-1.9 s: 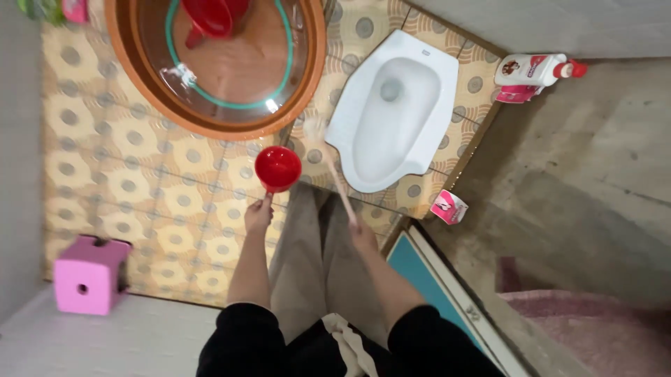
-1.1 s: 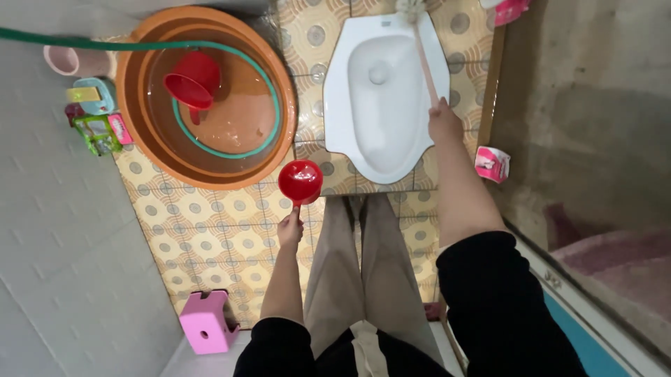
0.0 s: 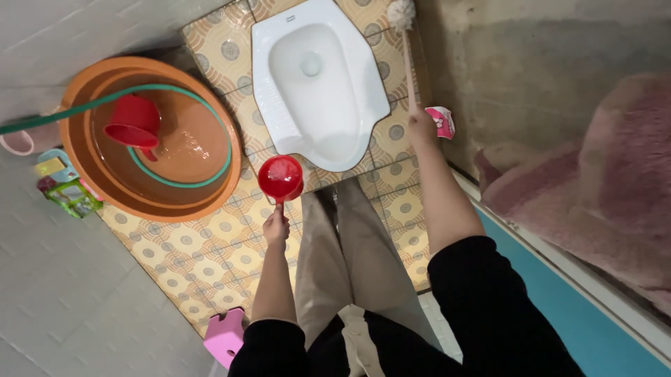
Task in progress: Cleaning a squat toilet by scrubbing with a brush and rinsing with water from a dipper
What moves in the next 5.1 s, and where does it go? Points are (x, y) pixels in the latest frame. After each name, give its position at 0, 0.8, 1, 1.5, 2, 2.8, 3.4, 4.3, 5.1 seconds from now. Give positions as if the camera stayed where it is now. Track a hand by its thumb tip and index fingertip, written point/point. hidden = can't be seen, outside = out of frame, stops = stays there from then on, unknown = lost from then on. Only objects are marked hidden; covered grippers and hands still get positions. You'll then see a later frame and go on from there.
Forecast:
red plastic water dipper: (280, 180) (281, 173) (287, 176) (276, 174) (277, 185) (272, 198) (272, 210) (265, 208) (255, 203)
long-handled toilet brush: (408, 65) (412, 193) (411, 186) (403, 155) (378, 105) (348, 71) (310, 72) (288, 127) (313, 48)
left hand: (279, 205)/(287, 220) (280, 198)/(288, 214) (284, 201)/(291, 217) (275, 199)/(284, 215) (276, 207)/(285, 223) (279, 222)/(292, 234) (279, 233)/(293, 243) (271, 231)/(285, 243) (264, 228)/(274, 239)
right hand: (411, 120)/(410, 116) (410, 236)/(414, 239) (412, 229)/(416, 231) (404, 205)/(408, 203) (389, 152)/(394, 154) (367, 120)/(374, 118) (334, 111)/(341, 108) (324, 163)/(332, 154) (336, 66)/(344, 83)

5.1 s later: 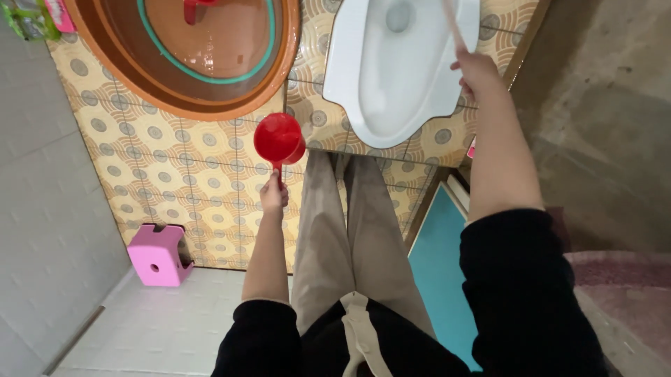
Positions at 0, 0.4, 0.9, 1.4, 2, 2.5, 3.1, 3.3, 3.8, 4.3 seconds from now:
red plastic water dipper: (279, 140) (300, 129) (370, 7) (337, 15) (287, 97) (283, 129) (278, 130) (284, 128) (288, 122) (310, 111)
long-handled toilet brush: (451, 16) (456, 141) (475, 80) (357, 75) (374, 114) (369, 71) (381, 83) (425, 33) (475, 127) (480, 128)
left hand: (276, 171)/(282, 187) (301, 156)/(304, 176) (355, 40)/(346, 61) (329, 43)/(321, 67) (279, 135)/(292, 154) (277, 160)/(290, 176) (272, 160)/(284, 177) (276, 158)/(283, 176) (280, 152)/(290, 170) (299, 142)/(306, 162)
right hand: (463, 50)/(454, 71) (436, 185)/(429, 194) (460, 122)/(454, 133) (380, 116)/(381, 110) (417, 141)/(418, 130) (394, 128)/(400, 114) (414, 127)/(419, 123) (439, 69)/(438, 70) (460, 185)/(461, 181) (458, 178)/(461, 175)

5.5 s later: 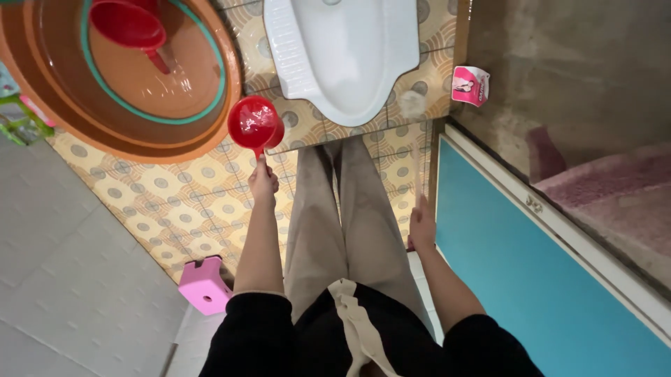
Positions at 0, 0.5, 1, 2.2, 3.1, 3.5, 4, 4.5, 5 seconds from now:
red plastic water dipper: (255, 126) (251, 129) (235, 136) (249, 137) (285, 116) (294, 107) (294, 120) (312, 107) (300, 123)
long-handled toilet brush: (417, 157) (393, 165) (332, 138) outside (441, 105) (442, 62) (443, 71) (447, 54) (411, 22)
left hand: (261, 153)/(270, 173) (258, 158)/(268, 177) (245, 163)/(256, 181) (265, 167)/(271, 184) (292, 147)/(300, 166) (298, 139)/(303, 159) (298, 149)/(301, 169) (313, 142)/(314, 158) (305, 153)/(309, 171)
right hand: (413, 209)/(422, 195) (392, 217)/(400, 199) (372, 188)/(368, 177) (382, 20)/outside (446, 162)/(452, 143) (438, 124)/(447, 103) (448, 136)/(450, 124) (436, 116)/(444, 96) (406, 83)/(413, 68)

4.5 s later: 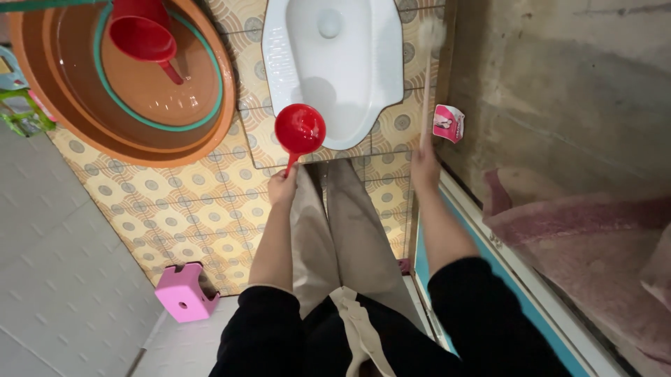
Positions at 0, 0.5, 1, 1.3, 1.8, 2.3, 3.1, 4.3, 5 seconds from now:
red plastic water dipper: (300, 131) (288, 144) (246, 168) (247, 179) (244, 189) (242, 177) (265, 144) (253, 172) (264, 143)
long-handled toilet brush: (427, 94) (397, 62) outside (271, 58) (289, 119) (318, 74) (373, 98) (353, 127) (358, 143)
left hand: (298, 163)/(298, 178) (289, 173)/(292, 190) (259, 193)/(268, 208) (261, 204)/(272, 217) (259, 210)/(270, 223) (256, 202)/(266, 216) (267, 174)/(270, 193) (255, 198)/(257, 216) (267, 172)/(266, 185)
right hand: (414, 150)/(423, 132) (390, 116)/(398, 103) (344, 52)/(351, 32) (316, 95)/(307, 75) (348, 118)/(329, 108) (370, 111)/(368, 93) (406, 142)/(404, 126) (355, 173)/(360, 163) (368, 188)/(372, 176)

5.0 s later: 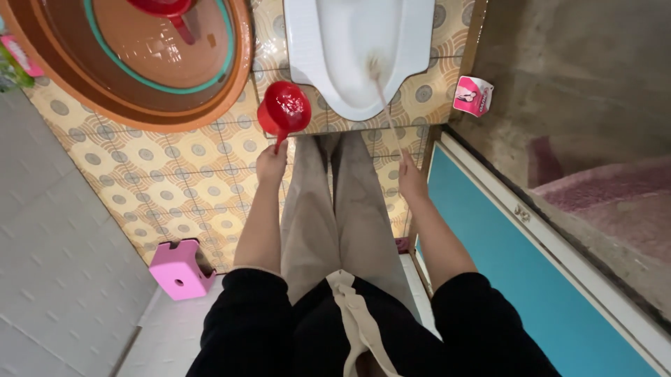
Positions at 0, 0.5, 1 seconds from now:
red plastic water dipper: (284, 110) (305, 72) (271, 24)
long-handled toilet brush: (389, 113) (382, 111) (385, 98)
left hand: (287, 141)/(284, 155) (312, 114)/(306, 120) (278, 88)/(272, 87)

